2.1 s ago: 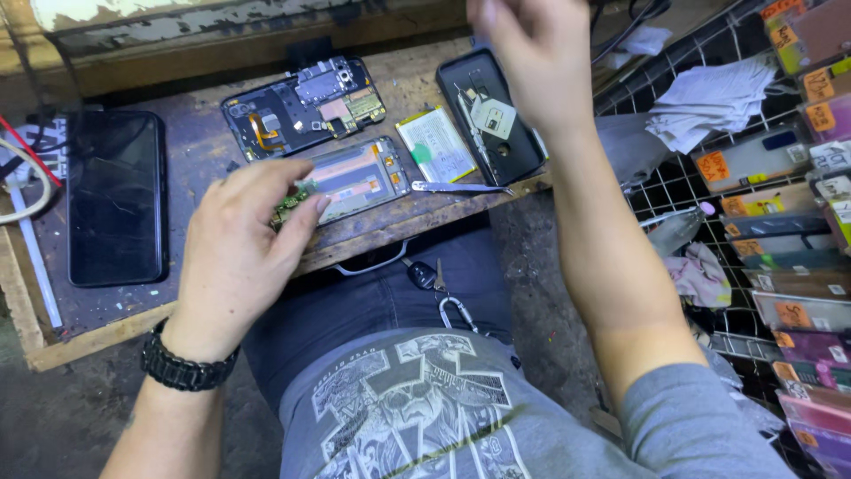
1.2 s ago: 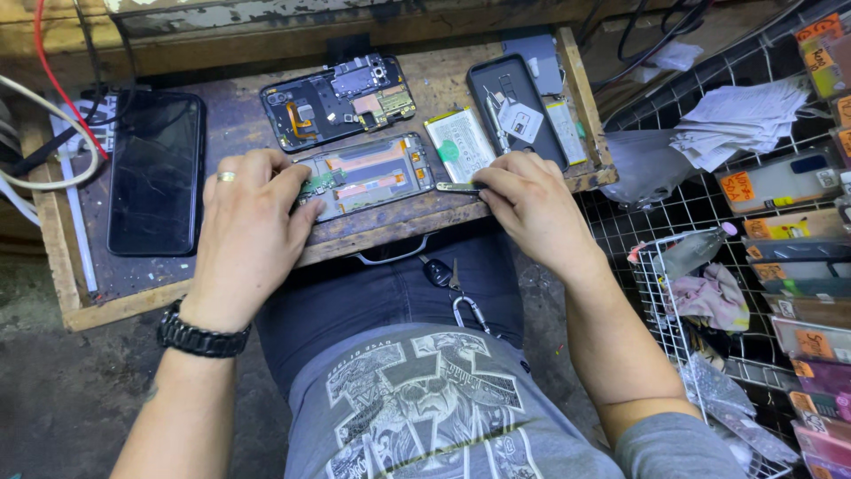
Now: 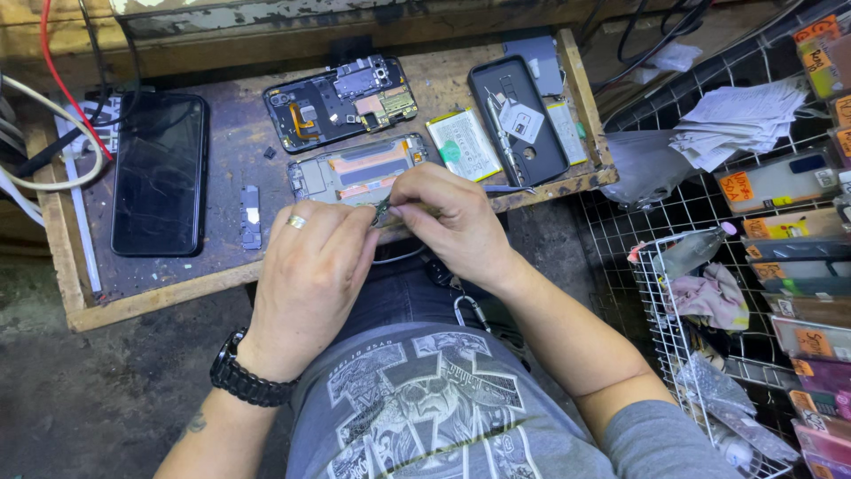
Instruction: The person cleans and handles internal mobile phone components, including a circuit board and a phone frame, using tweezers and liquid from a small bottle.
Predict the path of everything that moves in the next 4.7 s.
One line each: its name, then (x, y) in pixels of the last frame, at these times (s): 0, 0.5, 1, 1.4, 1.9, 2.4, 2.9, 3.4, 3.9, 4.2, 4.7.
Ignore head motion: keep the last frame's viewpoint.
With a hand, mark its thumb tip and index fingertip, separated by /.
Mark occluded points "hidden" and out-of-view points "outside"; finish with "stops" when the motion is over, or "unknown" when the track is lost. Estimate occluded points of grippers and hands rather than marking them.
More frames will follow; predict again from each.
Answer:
small green circuit board: (380, 212) (382, 210) (378, 215) (367, 217) (380, 220) (380, 218) (374, 221) (380, 225) (383, 233) stops
left hand: (374, 238)/(369, 213) (375, 240)/(369, 214) (373, 242)/(365, 214) (368, 238)/(358, 213) (370, 241)/(366, 215) (367, 239)/(364, 215) (370, 240)/(361, 213) (370, 241)/(363, 233) (376, 247)/(369, 232) (379, 250)/(373, 232) (381, 253)/(375, 238)
right hand: (401, 211)/(398, 203) (404, 215)/(402, 207) (404, 216)/(402, 206) (403, 215)/(389, 197) (405, 219)/(403, 211) (406, 219)/(403, 215) (404, 220)/(391, 199) (403, 222)/(396, 207) (398, 239)/(396, 217) (395, 243)/(389, 229) (397, 238)/(395, 228)

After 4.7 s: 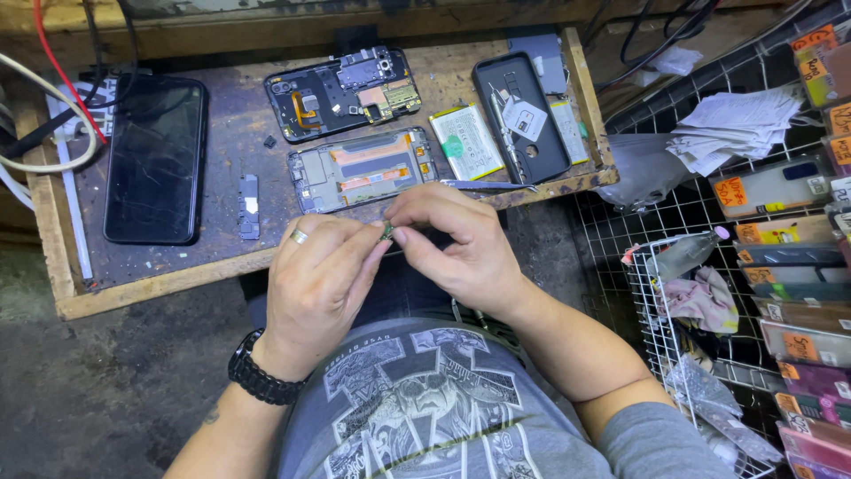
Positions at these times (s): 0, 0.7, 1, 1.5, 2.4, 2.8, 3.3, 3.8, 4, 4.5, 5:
small green circuit board: (387, 232) (392, 240) (394, 240) (395, 241) (388, 247) (395, 243) (399, 246) (388, 250) (394, 250) (382, 251) (385, 233)
left hand: (386, 247)/(381, 231) (378, 242)/(381, 246) (382, 243)/(384, 247) (382, 239)/(386, 244) (370, 234)/(385, 253) (377, 245)/(388, 253) (376, 244)/(391, 256) (377, 246)/(393, 260) (379, 254)/(386, 249) (381, 263)/(382, 239) (368, 250)/(366, 233)
right hand: (402, 232)/(401, 222) (413, 240)/(406, 221) (409, 242)/(406, 223) (413, 235)/(409, 221) (410, 243)/(405, 225) (401, 252)/(397, 235) (396, 259)/(394, 243) (394, 245)/(397, 246) (410, 241)/(398, 234) (412, 252)/(403, 234) (429, 230)/(423, 203)

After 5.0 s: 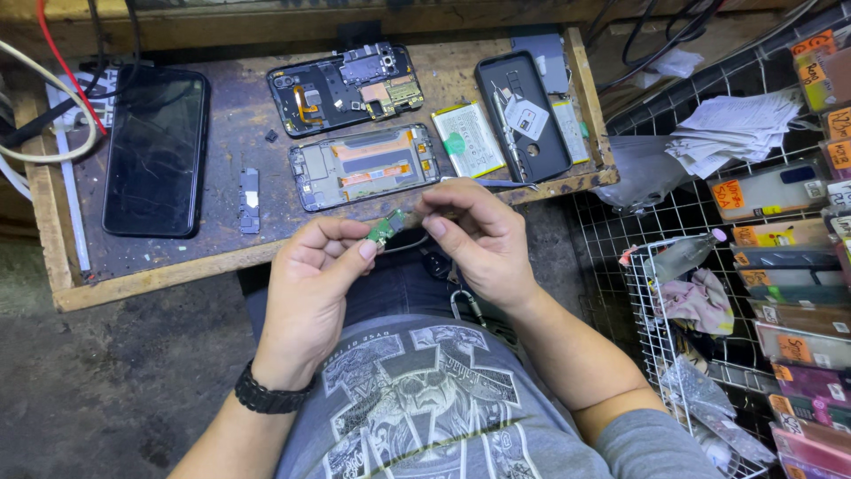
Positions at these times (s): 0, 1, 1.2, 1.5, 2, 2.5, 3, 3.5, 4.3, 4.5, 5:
metal tweezers: (492, 185) (479, 191) (521, 178) (470, 227) (458, 224) (458, 225) (459, 227) (470, 221) (462, 227) (461, 225) (467, 220)
left hand: (369, 247)/(367, 230) (363, 234)/(365, 229) (365, 229)/(367, 223) (365, 234)/(373, 219) (370, 236)/(380, 225) (371, 237)/(381, 227) (375, 240)/(380, 227) stops
right hand: (430, 227)/(424, 201) (495, 197)/(489, 183) (496, 196)/(503, 178) (451, 236)/(473, 214) (441, 235)/(459, 214) (438, 237)/(459, 218) (435, 241)/(454, 220) (446, 234)/(467, 215) (437, 240)/(458, 220) (435, 239)/(454, 219) (448, 233)/(466, 210)

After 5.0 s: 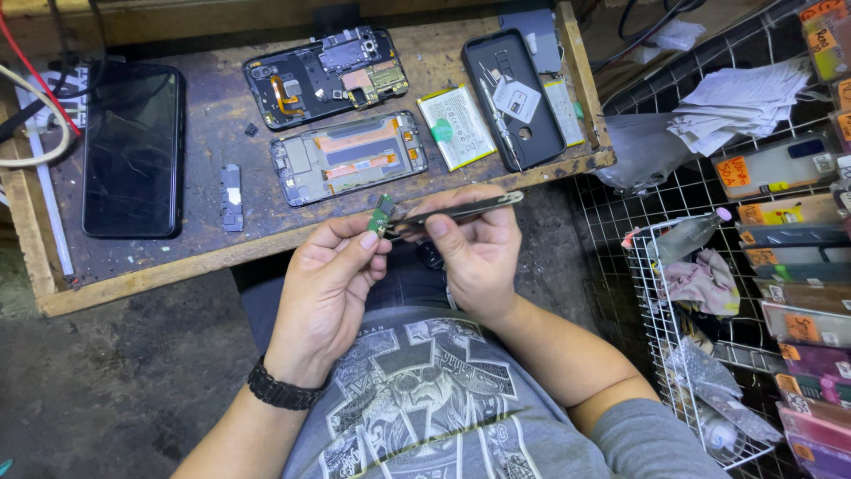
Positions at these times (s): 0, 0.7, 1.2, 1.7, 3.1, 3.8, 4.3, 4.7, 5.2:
small green circuit board: (380, 218) (378, 219) (380, 225) (385, 228) (392, 231) (393, 232) (393, 230) (382, 220) (381, 220)
metal tweezers: (456, 212) (461, 223) (441, 279) (442, 289) (464, 258) (471, 255) (469, 267) (487, 235) (476, 154)
right hand: (439, 225)/(457, 200) (448, 232)/(464, 212) (424, 271)/(444, 268) (421, 272)/(435, 277) (436, 261)/(445, 242) (442, 260)/(456, 241) (435, 265)/(448, 249) (464, 240)/(482, 219) (473, 170)/(480, 147)

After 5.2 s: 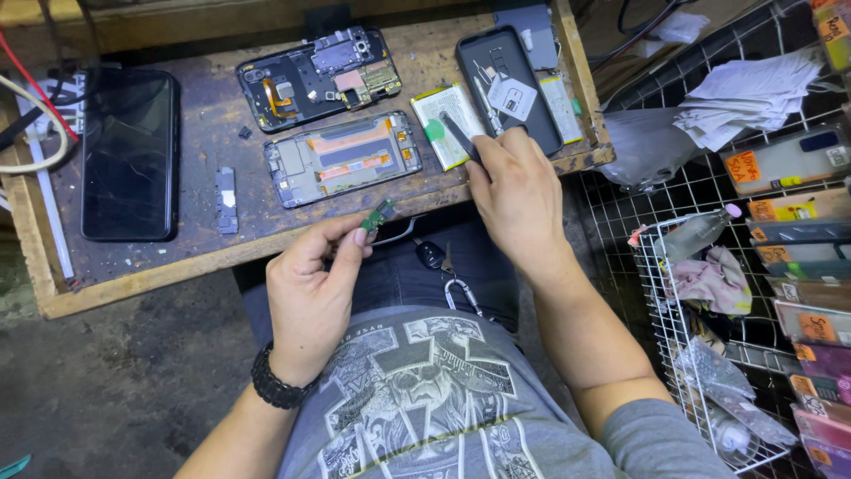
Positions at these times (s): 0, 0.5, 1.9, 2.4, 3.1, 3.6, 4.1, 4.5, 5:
small green circuit board: (376, 217) (377, 232) (421, 201) (426, 180) (426, 177) (408, 168) (391, 157) (383, 169) (376, 163)
grey phone frame with orange flex cables: (342, 158) (342, 158) (342, 158) (343, 153) (337, 186) (340, 216) (341, 215) (338, 218) (355, 225)
left hand: (358, 232)/(365, 215) (367, 238)/(369, 223) (308, 217)/(286, 191) (312, 202)/(275, 130) (319, 247)/(266, 161) (333, 277)/(268, 206) (338, 282)/(271, 225) (337, 280)/(269, 225) (372, 298)/(297, 234)
right hand: (469, 165)/(475, 141) (404, 247)/(396, 203) (440, 210)/(434, 186) (449, 183)/(446, 159) (440, 182)/(444, 135) (424, 160)/(406, 129) (401, 149)/(384, 133) (389, 161)/(381, 132) (388, 164)/(384, 149)

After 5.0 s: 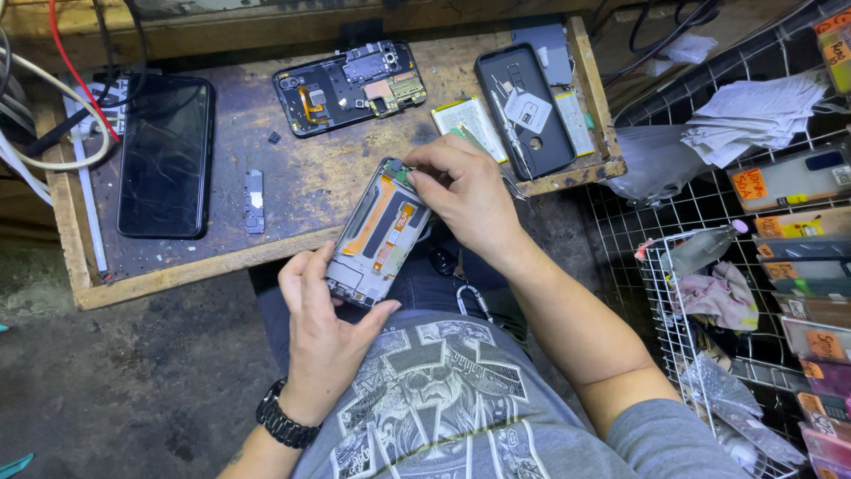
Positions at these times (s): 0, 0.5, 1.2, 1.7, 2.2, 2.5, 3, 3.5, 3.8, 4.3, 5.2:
small green circuit board: (402, 174) (390, 202) (397, 211) (398, 222) (403, 227) (400, 225) (396, 230) (405, 233) (406, 233) (412, 231) (418, 235)
grey phone frame with orange flex cables: (379, 234) (400, 257) (401, 265) (405, 272) (407, 276) (407, 275) (404, 278) (407, 281) (407, 282) (408, 279) (412, 293)
left hand: (391, 307)/(322, 241) (389, 293)/(372, 244) (387, 298)/(372, 248) (385, 236)/(382, 212) (386, 222)/(391, 223) (380, 238)/(383, 209) (379, 239)/(383, 217) (386, 246)/(387, 226) (386, 245)/(386, 226) (383, 248)/(387, 224) (378, 244)/(386, 234)
right hand: (413, 176)/(409, 161) (408, 202)/(395, 186) (411, 209)/(401, 189) (414, 218)/(404, 206) (418, 227)/(403, 210) (421, 224)/(404, 210) (416, 231)/(405, 215) (395, 246)/(397, 221) (395, 245)/(399, 222) (401, 242)/(400, 217) (408, 246)/(401, 218)

